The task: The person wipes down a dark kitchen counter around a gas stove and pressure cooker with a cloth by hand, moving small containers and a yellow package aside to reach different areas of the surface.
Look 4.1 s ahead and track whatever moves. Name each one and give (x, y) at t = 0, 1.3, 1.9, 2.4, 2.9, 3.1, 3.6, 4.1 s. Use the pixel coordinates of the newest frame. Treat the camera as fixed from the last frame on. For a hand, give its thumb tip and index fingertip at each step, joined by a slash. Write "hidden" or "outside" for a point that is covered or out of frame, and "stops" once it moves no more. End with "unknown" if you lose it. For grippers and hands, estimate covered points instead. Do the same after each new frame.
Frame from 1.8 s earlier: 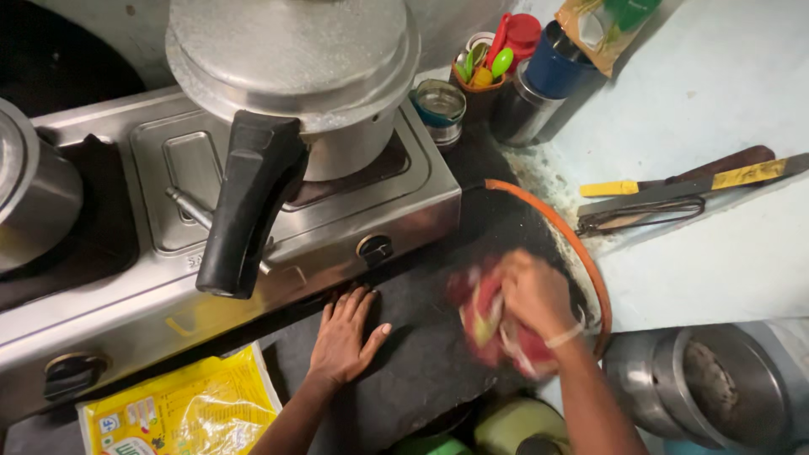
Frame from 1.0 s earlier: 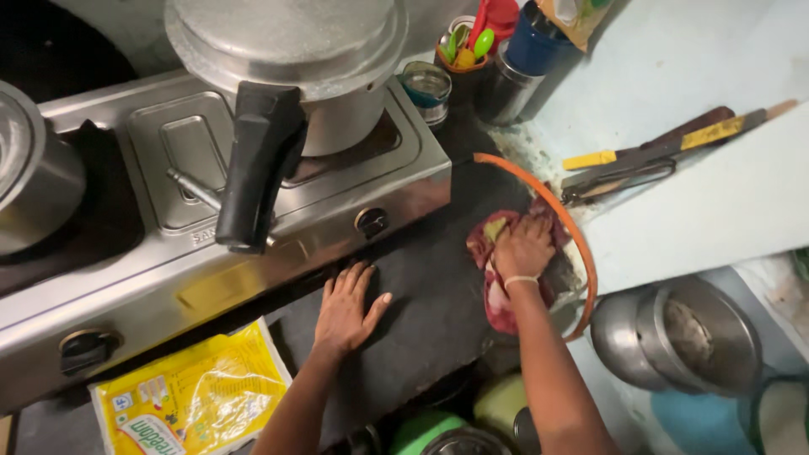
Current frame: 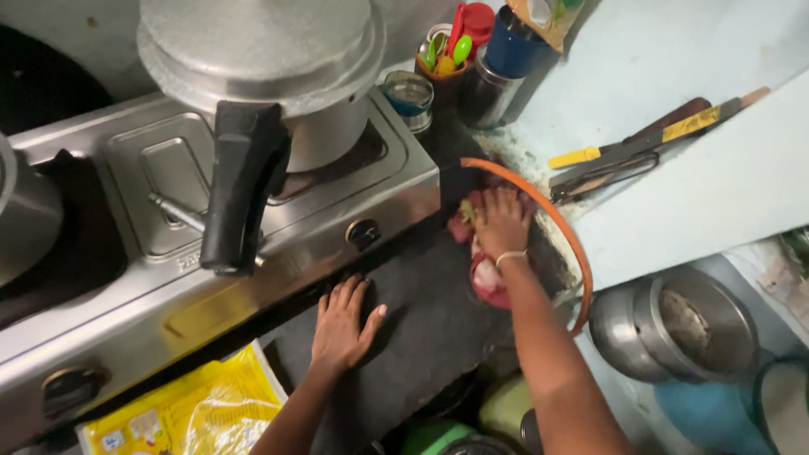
red patterned cloth: (488, 246) (362, 395) (418, 363) (323, 429) outside outside outside (280, 421)
yellow oil packet: (187, 415) (179, 442) outside outside outside outside outside outside
left hand: (382, 309)/(364, 279) (220, 434)/(214, 409) outside outside outside outside outside outside
right hand: (478, 212)/(490, 191) (354, 401)/(369, 367) (382, 347)/(417, 317) (333, 390)/(332, 358) outside/(165, 447) outside (117, 454)/(134, 404) (227, 435)/(266, 391)

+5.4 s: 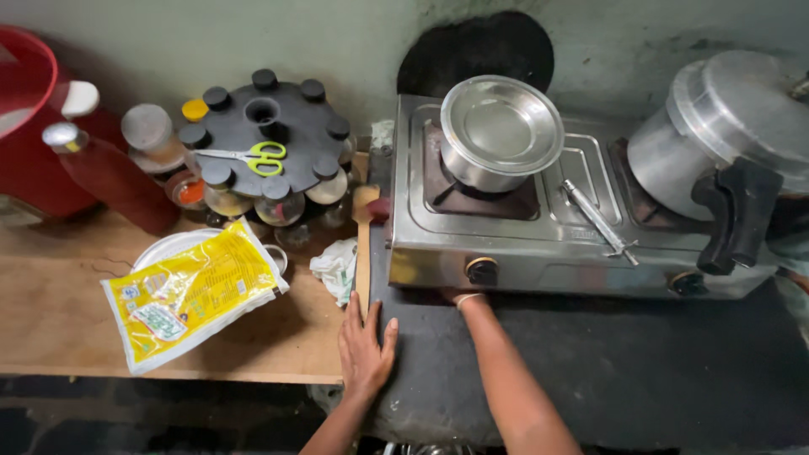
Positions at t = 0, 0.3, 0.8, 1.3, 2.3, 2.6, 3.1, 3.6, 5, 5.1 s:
red patterned cloth: (378, 210) (394, 233) (425, 276) (462, 328) (499, 389) (648, 397) (578, 340) (586, 342) (567, 341) (572, 341)
left hand: (393, 323)/(374, 301) (397, 323)/(367, 299) (398, 322)/(366, 297) (401, 330)/(372, 305) (406, 345)/(390, 317) (473, 368)/(460, 335) (483, 371)/(464, 333) stops
right hand: (435, 264)/(443, 253) (432, 253)/(442, 248) (419, 271)/(427, 268) (456, 358)/(444, 343) (476, 408)/(464, 384) (640, 372)/(650, 361) (603, 301)/(592, 304) (604, 300)/(594, 306) (589, 309)/(611, 299) (590, 305)/(603, 291)

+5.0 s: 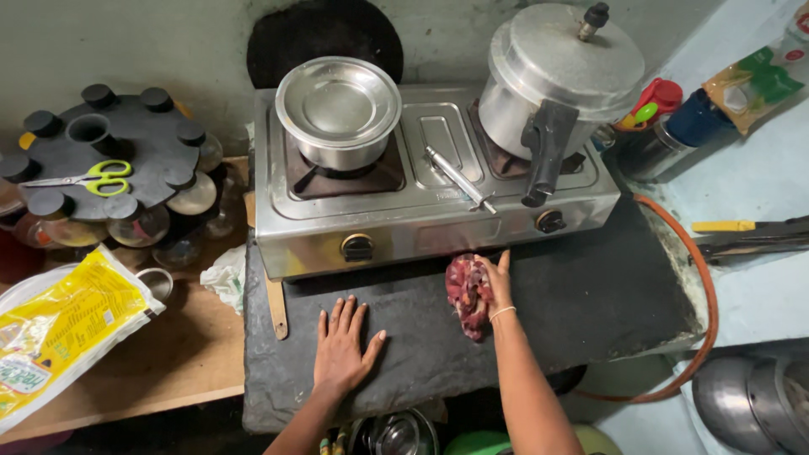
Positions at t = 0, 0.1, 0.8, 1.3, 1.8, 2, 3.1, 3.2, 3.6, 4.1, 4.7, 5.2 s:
red patterned cloth: (469, 293) (472, 293) (547, 297) hidden hidden hidden (574, 313) (577, 309) (548, 258) (562, 262) (603, 322) (514, 332)
left hand: (382, 334)/(360, 304) (383, 335)/(359, 305) (383, 331)/(363, 302) (416, 298)/(390, 274) (419, 299)/(392, 275) (420, 297)/(394, 274) (416, 298)/(390, 274) (416, 298)/(389, 273) (419, 296)/(392, 272) (417, 297)/(393, 273) (416, 298)/(390, 272) (409, 294)/(390, 274)
right hand: (479, 260)/(502, 247) (479, 256)/(493, 242) (510, 329)/(531, 297) (512, 236)/(506, 225) (504, 263)/(509, 250) (511, 252)/(512, 239) (593, 327)/(602, 322) (584, 316)/(595, 300) (513, 259)/(523, 249) (531, 262)/(535, 245) (567, 337)/(584, 312) (548, 337)/(550, 320)

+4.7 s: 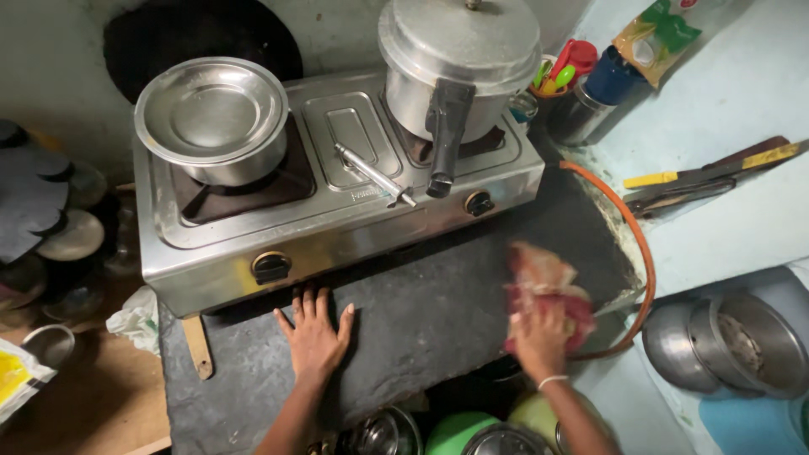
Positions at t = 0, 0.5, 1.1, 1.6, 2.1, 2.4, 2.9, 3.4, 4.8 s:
red patterned cloth: (546, 298) (460, 324) (496, 268) (316, 433) (395, 311) (308, 318) (359, 367) (348, 355) (365, 299)
left hand: (350, 309)/(320, 286) (341, 306)/(321, 288) (348, 308)/(321, 286) (284, 342)/(268, 314) (206, 357)/(183, 332) (195, 356)/(180, 332) (197, 361)/(179, 338) (200, 362)/(176, 338) (189, 360)/(177, 335)
right hand: (514, 319)/(528, 291) (493, 324)/(494, 305) (469, 276)/(491, 246) outside/(293, 433) (368, 328)/(393, 289) (265, 324)/(294, 299) (395, 370)/(402, 327) (319, 398)/(330, 354) (331, 288)/(348, 270)

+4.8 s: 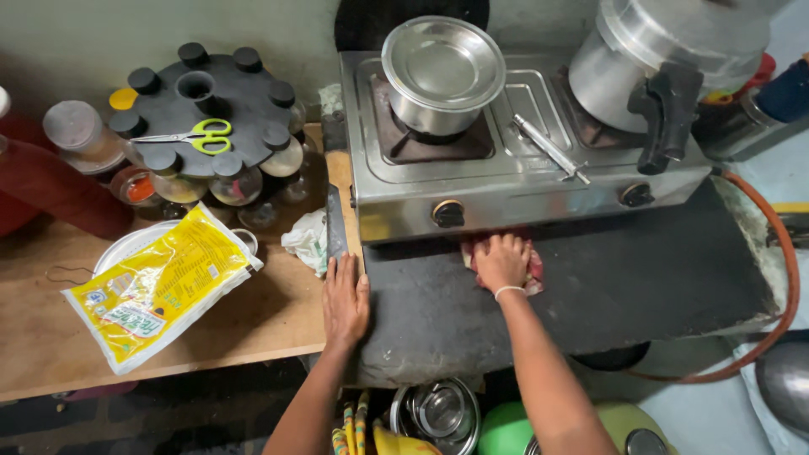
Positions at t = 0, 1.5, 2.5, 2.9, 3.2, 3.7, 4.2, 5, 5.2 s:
red patterned cloth: (503, 262) (424, 327) (496, 332) (587, 299) (415, 361) (585, 307) (422, 338) (534, 279) (472, 304)
right hand: (473, 245)/(489, 232) (449, 335)/(437, 308) (481, 358)/(478, 330) (551, 289)/(583, 270) (395, 398)/(388, 360) (572, 315)/(587, 288) (386, 368)/(395, 325) (502, 278)/(531, 256) (438, 319)/(460, 286)

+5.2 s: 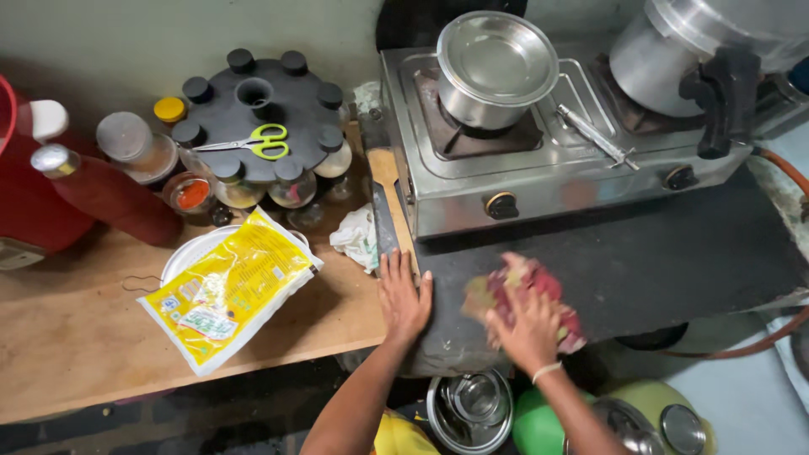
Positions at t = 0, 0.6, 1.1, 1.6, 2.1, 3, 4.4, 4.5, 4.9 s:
red patterned cloth: (523, 301) (474, 280) (373, 298) (362, 314) (526, 273) (466, 304) (510, 186) (527, 186) (450, 190)
left hand: (428, 275)/(404, 251) (414, 265)/(396, 229) (364, 301)/(363, 267) (351, 283)/(344, 251) (359, 268)/(343, 248) (398, 291)/(384, 248) (437, 219)/(398, 159) (439, 217)/(399, 156) (430, 219)/(402, 159)
right hand: (489, 316)/(510, 283) (447, 288)/(463, 258) (371, 310)/(359, 278) (340, 305)/(351, 292) (475, 265)/(513, 246) (428, 327)/(450, 297) (510, 190)/(503, 165) (524, 186)/(521, 161) (434, 199)/(427, 176)

